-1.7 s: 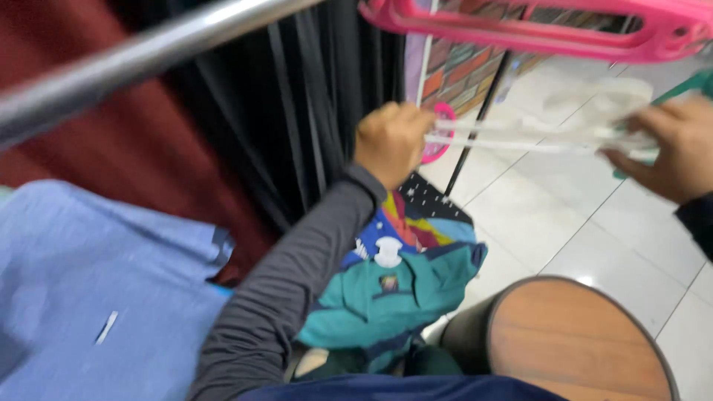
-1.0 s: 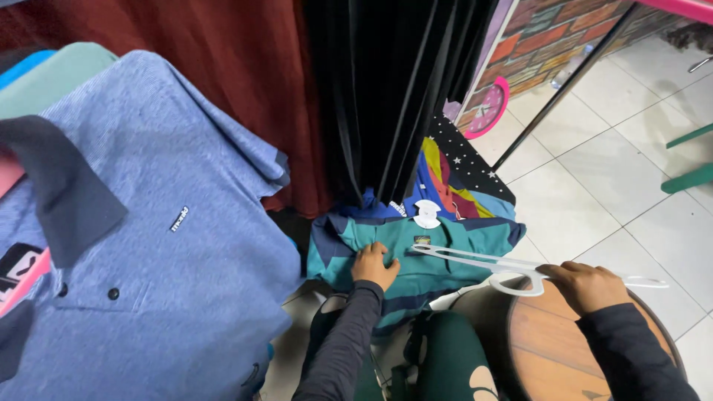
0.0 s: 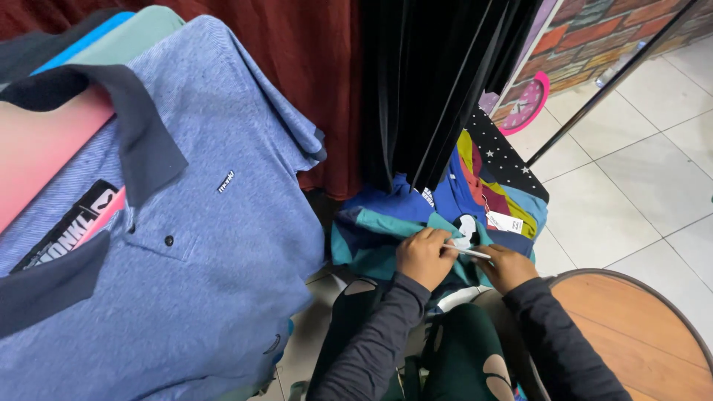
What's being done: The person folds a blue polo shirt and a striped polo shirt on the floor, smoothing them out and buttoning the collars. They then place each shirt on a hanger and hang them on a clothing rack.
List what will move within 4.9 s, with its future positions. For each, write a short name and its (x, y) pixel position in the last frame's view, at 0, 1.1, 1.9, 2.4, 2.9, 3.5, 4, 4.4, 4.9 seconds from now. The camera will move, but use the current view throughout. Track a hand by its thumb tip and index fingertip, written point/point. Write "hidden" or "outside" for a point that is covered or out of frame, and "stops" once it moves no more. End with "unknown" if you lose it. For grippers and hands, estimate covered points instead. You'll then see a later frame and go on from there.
white plastic hanger: (470, 253) (460, 248) (459, 237) (456, 232) (447, 238) (438, 232) (479, 223) (484, 239) (483, 235)
teal and navy striped polo shirt: (418, 254) (425, 272) (433, 272) (430, 266) (438, 270) (441, 271) (447, 280) (455, 280) (458, 280)
left hand: (451, 246)/(449, 238) (432, 254)/(431, 246) (418, 243)/(423, 236) (413, 246)/(417, 232) (410, 253)/(414, 243) (411, 255)/(417, 242) (439, 254)/(443, 245) (410, 243)/(414, 231) (413, 244)/(399, 231)
right hand: (478, 262)/(477, 254) (461, 269)/(463, 267) (458, 295)/(463, 264) (488, 279)/(495, 269) (521, 257)/(534, 241) (522, 238)/(534, 233) (498, 255)/(515, 245) (520, 250)/(535, 239) (518, 248)/(537, 237)

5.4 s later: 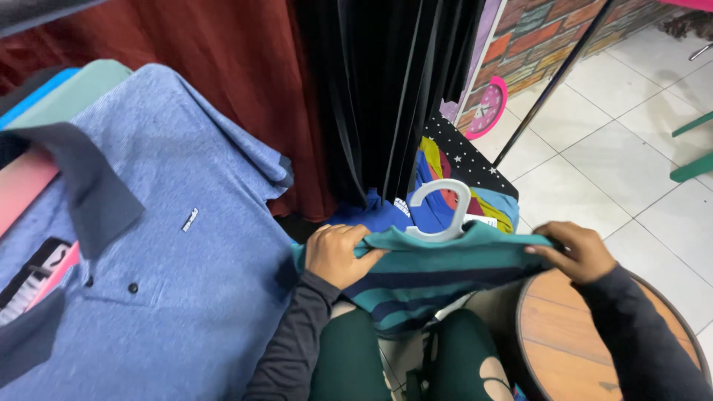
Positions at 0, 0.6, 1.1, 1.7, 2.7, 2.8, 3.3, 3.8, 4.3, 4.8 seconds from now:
white plastic hanger: (448, 232) (431, 168) hidden hidden hidden hidden hidden hidden hidden hidden
teal and navy striped polo shirt: (429, 274) (419, 253) (418, 243) (424, 245) (414, 237) (415, 234) (415, 228) (417, 227) stops
left hand: (384, 246)/(362, 241) (390, 200)/(375, 188) (409, 240)/(389, 208) (413, 236)/(393, 203) (403, 236)/(378, 200) (386, 236)/(358, 204) (404, 235)/(390, 197) (395, 216)/(381, 187) (411, 210)/(397, 184) (400, 223)/(371, 202)
right hand: (532, 250)/(533, 239) (481, 203)/(487, 201) (422, 221)/(430, 201) (441, 228)/(448, 195) (410, 227)/(425, 201) (410, 224)/(427, 199) (409, 219)/(427, 194) (408, 216)/(426, 190) (411, 214)/(428, 188) (413, 218)/(430, 192)

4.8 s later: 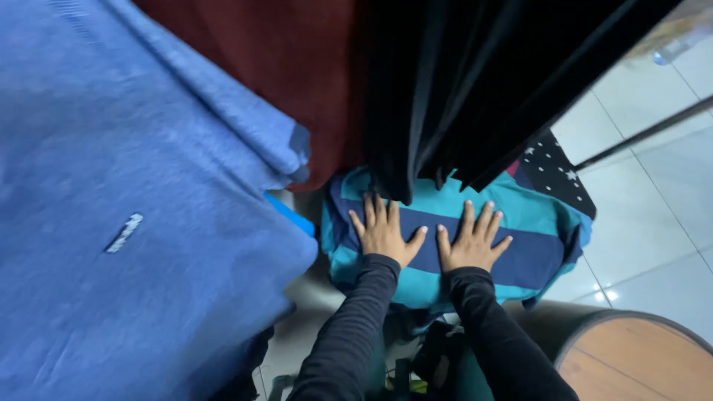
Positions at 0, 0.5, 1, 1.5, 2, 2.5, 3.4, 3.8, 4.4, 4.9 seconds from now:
white plastic hanger: hidden hidden hidden hidden hidden (487, 179) (451, 252) (449, 336) outside (548, 291)
teal and navy striped polo shirt: (446, 243) (434, 238) (439, 244) (445, 248) (437, 245) (436, 254) (391, 276) (408, 344) (497, 400) (473, 355)
left hand: (422, 231)/(394, 198) (415, 227)/(388, 191) (412, 225)/(385, 193) (407, 229)/(383, 198) (411, 228)/(384, 201) (410, 233)/(388, 201) (481, 288)/(430, 259) (462, 399)/(442, 346) outside (363, 297)/(359, 279)
right hand: (439, 228)/(467, 203) (432, 225)/(456, 200) (463, 230)/(481, 192) (395, 263)/(421, 221) (526, 209)/(535, 190) (503, 236)/(512, 214) (482, 323)/(494, 311) (511, 301)/(518, 264) outside (607, 299)/(653, 312)

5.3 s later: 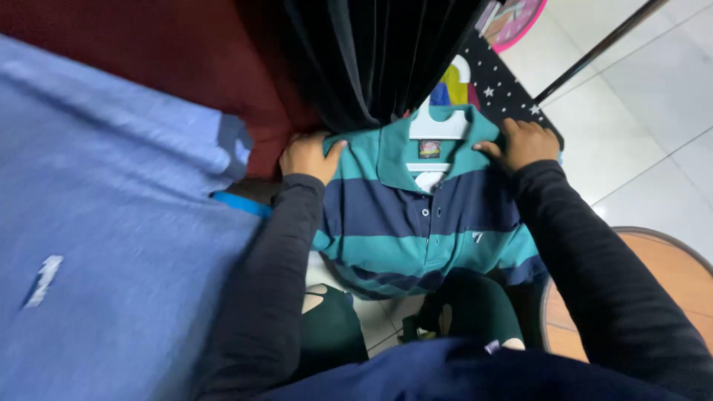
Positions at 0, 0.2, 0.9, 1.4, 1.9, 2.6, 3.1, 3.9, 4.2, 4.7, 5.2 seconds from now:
white plastic hanger: (432, 127) (431, 124) (427, 132) (423, 139) stops
left hand: (342, 147)/(327, 143) (348, 154)/(335, 152) (430, 209)/(408, 166) (422, 224)/(416, 191) (418, 235)/(417, 228) (421, 242)/(421, 239) (418, 240)/(413, 239) (408, 219)/(411, 209) (417, 214)/(415, 213) (414, 212)/(413, 211) (418, 211)/(419, 209)
right hand: (480, 147)/(509, 135) (469, 142)/(494, 123) (436, 184)/(448, 151) (428, 210)/(442, 182) (441, 228)/(444, 225) (429, 246)/(433, 240) (424, 249)/(430, 244) (422, 212)/(426, 214) (424, 215)/(430, 213) (429, 217)/(431, 215) (428, 215)/(427, 209)

